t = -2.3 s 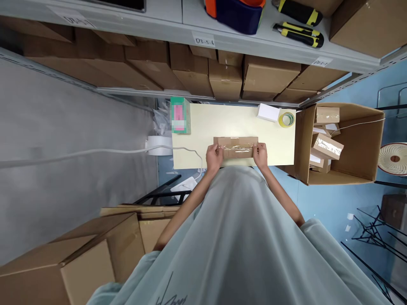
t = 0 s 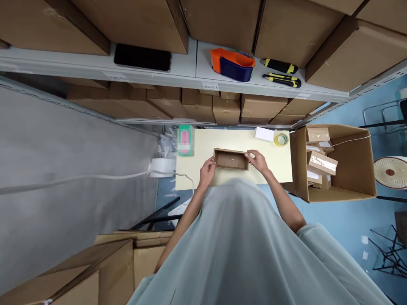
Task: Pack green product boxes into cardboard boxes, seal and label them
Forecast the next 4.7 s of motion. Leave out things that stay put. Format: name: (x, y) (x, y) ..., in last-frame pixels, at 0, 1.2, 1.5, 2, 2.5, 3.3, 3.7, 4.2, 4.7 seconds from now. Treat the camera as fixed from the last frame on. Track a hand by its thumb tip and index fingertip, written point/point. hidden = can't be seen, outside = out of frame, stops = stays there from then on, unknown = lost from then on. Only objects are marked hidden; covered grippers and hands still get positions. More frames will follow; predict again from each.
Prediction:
small cardboard shipping box: (231, 159) (231, 168) (223, 174) (182, 251) (150, 298) (143, 303) stops
left hand: (214, 162)/(216, 165) (220, 178)/(212, 164) (213, 192)/(198, 180) (193, 270)/(166, 290) unknown
right hand: (245, 154)/(246, 153) (246, 160)/(245, 162) (231, 162)/(234, 161) (155, 253)/(166, 238) outside/(123, 293) outside/(112, 295) outside unknown

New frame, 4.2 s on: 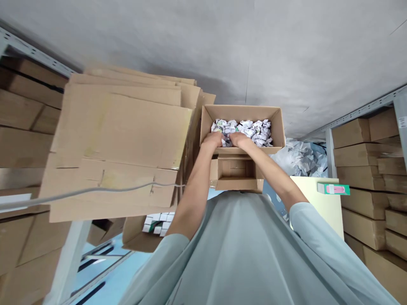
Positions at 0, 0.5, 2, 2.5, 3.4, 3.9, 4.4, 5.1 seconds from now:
small cardboard shipping box: (237, 172) (237, 172) (237, 172) (237, 172) (236, 173) (244, 180) (287, 215) (314, 233)
crumpled paper ball: hidden (228, 156) (225, 173) (225, 173) (225, 172) (231, 178) (274, 201) (305, 217)
crumpled paper ball: hidden (240, 151) (235, 169) (235, 169) (235, 169) (242, 175) (283, 208) (308, 224)
crumpled paper ball with green print: hidden hidden hidden (233, 128) (245, 171) (254, 180) (295, 224) (317, 243)
left hand: (220, 147)/(225, 141) (232, 162)/(231, 150) (221, 142)/(223, 137) (221, 143)/(224, 139) (217, 176)/(219, 169) (225, 184)/(225, 176) (273, 205)/(277, 199) (308, 217)/(310, 214)

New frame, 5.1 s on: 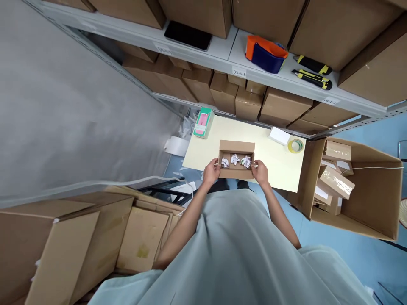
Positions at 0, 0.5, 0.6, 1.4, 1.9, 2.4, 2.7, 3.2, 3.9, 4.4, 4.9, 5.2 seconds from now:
green and pink product box: (203, 123) (203, 123) (203, 123) (200, 121) (215, 133) (243, 151) (246, 150) (254, 154) (253, 157) (248, 153) (251, 158) (248, 154)
left hand: (219, 165)/(219, 158) (214, 153)/(210, 147) (207, 146)/(200, 139) (203, 134)/(198, 128) (203, 147)/(212, 146) (234, 169)/(233, 158) (241, 168)/(233, 153) (238, 161)/(236, 160) (241, 170)/(242, 163) (248, 173)/(236, 159) (243, 177)/(240, 167) (244, 174)/(236, 159)
right hand: (252, 165)/(252, 162) (249, 156)/(253, 154) (242, 149)/(245, 146) (209, 130)/(209, 128) (228, 120)/(235, 117) (252, 136)/(252, 128) (249, 143)/(262, 127) (259, 145)/(267, 128) (259, 149)/(265, 129) (250, 152)/(263, 129) (257, 151)/(264, 132) (254, 150)/(265, 131)

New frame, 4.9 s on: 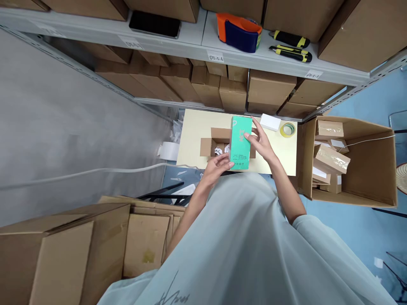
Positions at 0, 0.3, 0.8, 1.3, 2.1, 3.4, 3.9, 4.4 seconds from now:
small cardboard shipping box: (228, 147) (228, 147) (228, 147) (228, 147) (228, 147) (233, 147) (223, 147) (139, 210)
green and pink product box: (240, 143) (237, 139) (240, 138) (226, 145) (223, 146) (234, 149) (223, 150) (135, 219)
left hand: (234, 162)/(232, 155) (236, 161)/(227, 147) (230, 159)/(226, 148) (208, 152)/(213, 138) (203, 155)/(210, 140) (213, 151)/(206, 148) (199, 157)/(198, 160) (111, 248)/(120, 241)
right hand: (244, 133)/(249, 115) (241, 133)/(251, 113) (249, 133)/(252, 122) (241, 155)/(242, 140) (238, 156)/(236, 142) (256, 147)/(258, 147) (246, 146)/(247, 148) (161, 188)/(176, 182)

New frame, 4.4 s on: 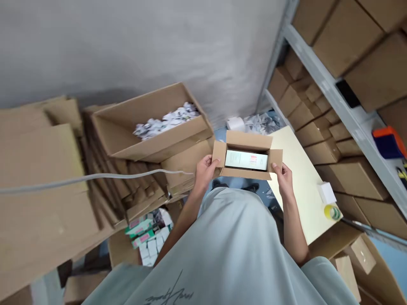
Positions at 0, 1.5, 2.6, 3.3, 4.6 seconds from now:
small cardboard shipping box: (247, 158) (173, 170) stops
green and pink product box: (246, 160) (170, 171) stops
long crumpled paper wad: hidden hidden (107, 141) (143, 169) (144, 172)
crumpled white paper wad: hidden hidden (149, 132) (172, 162) (159, 163)
left hand: (221, 158)/(218, 158) (169, 137)/(164, 125) (110, 144)/(124, 147) (139, 163)/(140, 154) (133, 148)/(141, 145)
right hand: (273, 163)/(271, 166) (172, 130)/(163, 118) (148, 139)/(146, 130) (172, 151)/(174, 145) (161, 150)/(154, 134)

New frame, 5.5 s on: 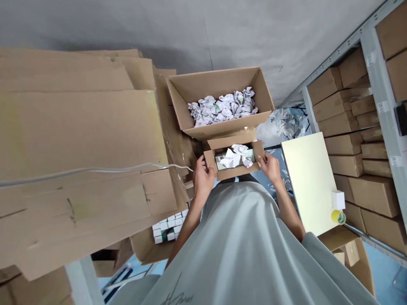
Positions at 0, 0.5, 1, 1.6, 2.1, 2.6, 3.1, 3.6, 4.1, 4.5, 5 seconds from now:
small cardboard shipping box: (235, 157) (284, 166) (316, 181) (318, 183) (318, 183) (318, 183) (322, 184) (321, 182) (319, 181) stops
green and pink product box: (235, 160) (282, 169) (314, 182) (316, 183) (317, 184) (317, 184) (317, 184) hidden hidden hidden hidden
long crumpled paper wad: (230, 158) (288, 166) (328, 181) (336, 186) (335, 183) (339, 188) (353, 190) (353, 190) (353, 190) hidden hidden
crumpled white paper wad: (240, 151) (295, 164) (329, 184) (331, 186) (330, 187) (334, 187) (343, 191) (343, 191) (343, 191) hidden hidden
crumpled white paper ball: (247, 158) (346, 180) (371, 204) (371, 199) (366, 201) (368, 202) (386, 207) (386, 207) (386, 207) hidden hidden
left hand: (211, 166)/(204, 155) (262, 159)/(262, 151) (305, 166)/(306, 162) (314, 182)/(321, 183) (313, 174)/(317, 175) (314, 177)/(318, 178) (316, 171)/(316, 166) (311, 179)/(318, 174) (312, 177)/(327, 163) (316, 177)/(318, 175) (314, 176)/(316, 173)
right hand: (259, 157)/(263, 163) (303, 178)/(306, 187) (324, 197)/(323, 203) (316, 192)/(321, 183) (311, 191)/(318, 183) (318, 191)/(319, 183) (327, 199)/(325, 195) (318, 194)/(316, 190) (317, 189)/(328, 187) (320, 191)/(320, 189) (320, 188)/(321, 187)

